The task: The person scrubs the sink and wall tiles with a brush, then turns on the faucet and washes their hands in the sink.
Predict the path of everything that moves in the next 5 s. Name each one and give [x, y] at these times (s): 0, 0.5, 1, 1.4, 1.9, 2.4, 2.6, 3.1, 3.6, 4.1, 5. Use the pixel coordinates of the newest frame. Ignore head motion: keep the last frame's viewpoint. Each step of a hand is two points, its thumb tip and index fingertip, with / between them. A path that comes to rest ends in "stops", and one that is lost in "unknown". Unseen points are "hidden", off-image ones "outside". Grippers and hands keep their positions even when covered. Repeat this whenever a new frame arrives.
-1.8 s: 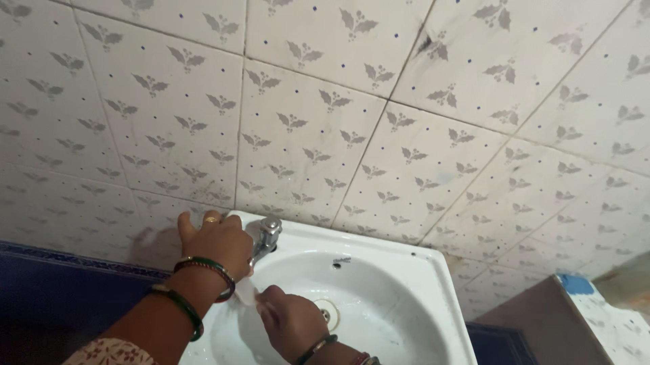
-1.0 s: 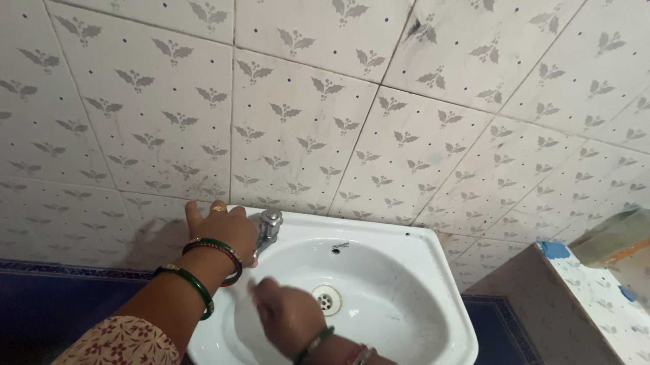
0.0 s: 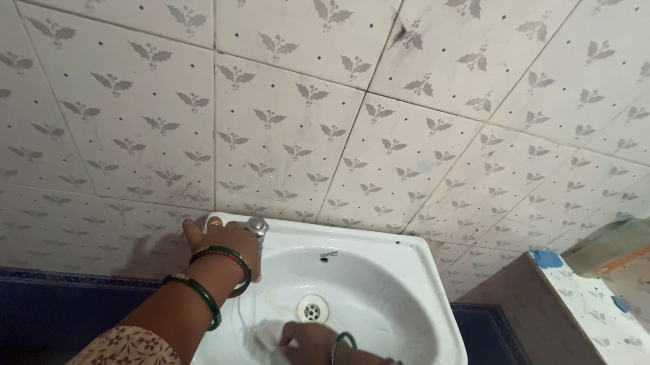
cream scrub brush: [272, 342] [249, 340] [292, 322] [303, 277] [299, 257] [324, 253] [326, 254] [333, 271] [302, 247] [314, 253] [296, 226]
left hand: [253, 280]/[242, 246] [235, 259]/[237, 241] [285, 272]/[264, 243] [295, 236]/[271, 221] [296, 230]/[269, 224] [298, 238]/[275, 226] [295, 236]/[268, 225] [275, 222]/[255, 225] [261, 230]/[269, 229] [255, 230]/[280, 201] [226, 249]/[225, 240]
right hand: [278, 354]/[279, 349] [264, 348]/[265, 340] [307, 332]/[313, 328] [317, 283]/[322, 287] [309, 261]/[315, 273] [329, 258]/[329, 270] [331, 257]/[333, 271] [331, 290]/[328, 290] [288, 252]/[297, 267] [310, 262]/[305, 271] [301, 230]/[313, 238]

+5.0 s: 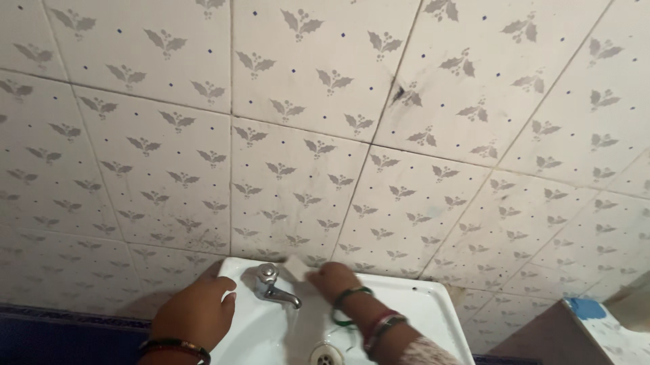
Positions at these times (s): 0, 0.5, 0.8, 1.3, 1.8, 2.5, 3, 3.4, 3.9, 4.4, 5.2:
cream scrub brush: [302, 272] [279, 266] [251, 277] [220, 291] [224, 286] [221, 276] [223, 291] [235, 282] [240, 278] [231, 275] [213, 258]
left hand: [230, 297]/[230, 287] [261, 305]/[254, 313] [250, 309]/[248, 307] [212, 290]/[205, 313] [211, 286]/[199, 297] [209, 275]/[199, 297] [208, 293]/[197, 307] [228, 278]/[214, 288] [229, 276]/[215, 291] [223, 272]/[212, 294] [202, 253]/[197, 280]
right hand: [306, 276]/[319, 284] [288, 280]/[277, 282] [253, 290]/[243, 282] [273, 298]/[262, 301] [283, 305]/[273, 310] [280, 308]/[270, 315] [291, 306]/[282, 310] [298, 296]/[286, 311] [298, 295]/[286, 308] [300, 300]/[297, 292] [290, 304]/[288, 298]

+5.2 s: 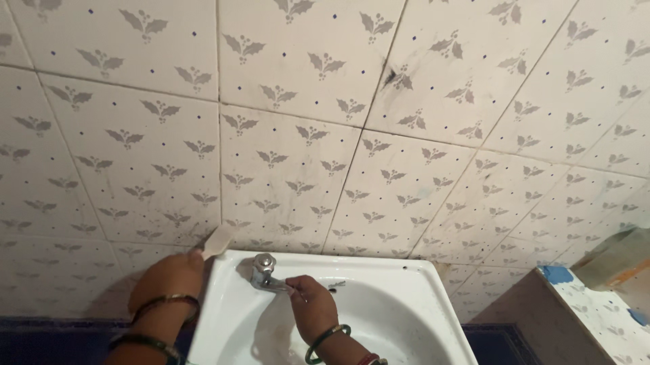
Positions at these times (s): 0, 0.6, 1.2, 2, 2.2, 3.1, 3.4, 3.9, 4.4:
cream scrub brush: [208, 251] [211, 257] [218, 257] [216, 259] [221, 262] [354, 224] [378, 236] [324, 250] [280, 257]
left hand: [197, 248]/[194, 275] [201, 258]/[198, 276] [207, 258]/[200, 279] [203, 259]/[199, 282] [206, 264]/[200, 286] [354, 242]/[364, 245] [385, 255]/[381, 255] [261, 271]/[269, 253] [263, 271]/[272, 270]
right hand: [291, 291]/[288, 285] [290, 291]/[288, 285] [291, 291]/[289, 286] [291, 291]/[290, 286] [291, 290]/[290, 286] [355, 267]/[342, 272] [389, 268]/[378, 273] [332, 274]/[331, 285] [275, 297]/[292, 295]

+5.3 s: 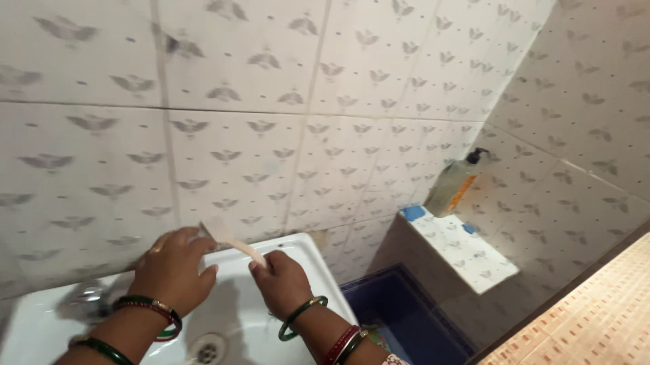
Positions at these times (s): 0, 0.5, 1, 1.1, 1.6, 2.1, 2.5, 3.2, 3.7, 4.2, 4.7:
cream scrub brush: [238, 244] [359, 217] [412, 221] [420, 220] [452, 218] [450, 222] [442, 223] [306, 186] [207, 132] [236, 86] [226, 102]
left hand: [212, 270]/[209, 248] [301, 238]/[297, 222] [374, 227]/[370, 214] [386, 230]/[382, 215] [422, 225]/[417, 214] [421, 226]/[415, 215] [414, 227]/[409, 215] [234, 210]/[230, 212] [125, 209]/[127, 206] [114, 209]/[116, 209] [115, 211]/[120, 215]
right hand: [255, 264]/[264, 271] [364, 235]/[367, 239] [424, 228]/[420, 221] [432, 228]/[428, 220] [460, 228]/[456, 221] [454, 233]/[455, 227] [449, 234]/[449, 234] [322, 205]/[322, 207] [234, 160]/[246, 165] [252, 107]/[272, 130] [245, 120]/[265, 148]

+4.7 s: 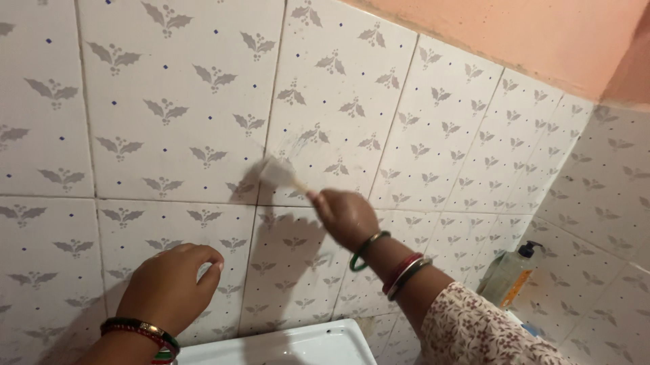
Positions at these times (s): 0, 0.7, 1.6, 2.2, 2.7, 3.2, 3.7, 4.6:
cream scrub brush: [299, 186] [251, 303] [218, 330] [251, 325] [280, 315] [276, 325] [255, 326] [266, 325]
left hand: [214, 264]/[213, 269] [182, 288]/[182, 285] [149, 297]/[152, 297] [151, 302]/[153, 299] [181, 350]/[181, 318] outside/[181, 351] outside/[182, 351] outside/[180, 352]
right hand: [312, 199]/[323, 222] [256, 306]/[274, 312] [218, 330]/[231, 330] [256, 326]/[266, 324] [286, 316]/[305, 324] [285, 331]/[304, 335] [266, 333]/[282, 337] [276, 332]/[296, 339]

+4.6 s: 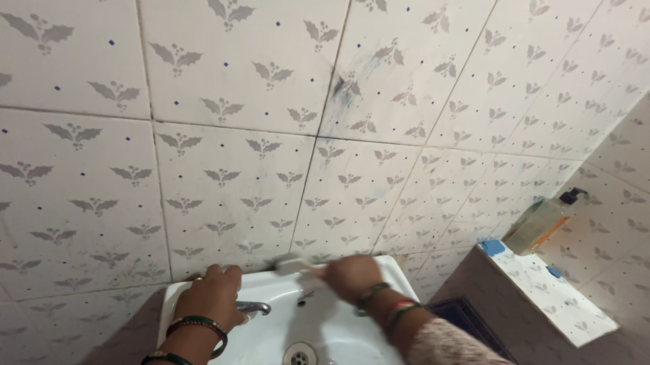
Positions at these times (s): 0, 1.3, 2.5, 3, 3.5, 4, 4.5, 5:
cream scrub brush: [309, 268] [263, 263] [283, 269] [302, 264] [261, 216] [259, 231] [226, 244] [186, 241]
left hand: [244, 324]/[233, 290] [249, 320]/[231, 283] [228, 331]/[208, 302] [223, 328]/[206, 318] [225, 331]/[205, 326] [224, 332]/[206, 322] [219, 287]/[216, 311] [187, 251]/[196, 254]
right hand: [319, 275]/[337, 282] [274, 268]/[293, 274] [294, 271]/[312, 281] [305, 267]/[322, 272] [280, 228]/[300, 233] [275, 242]/[295, 250] [237, 253]/[249, 271] [229, 273]/[222, 287]

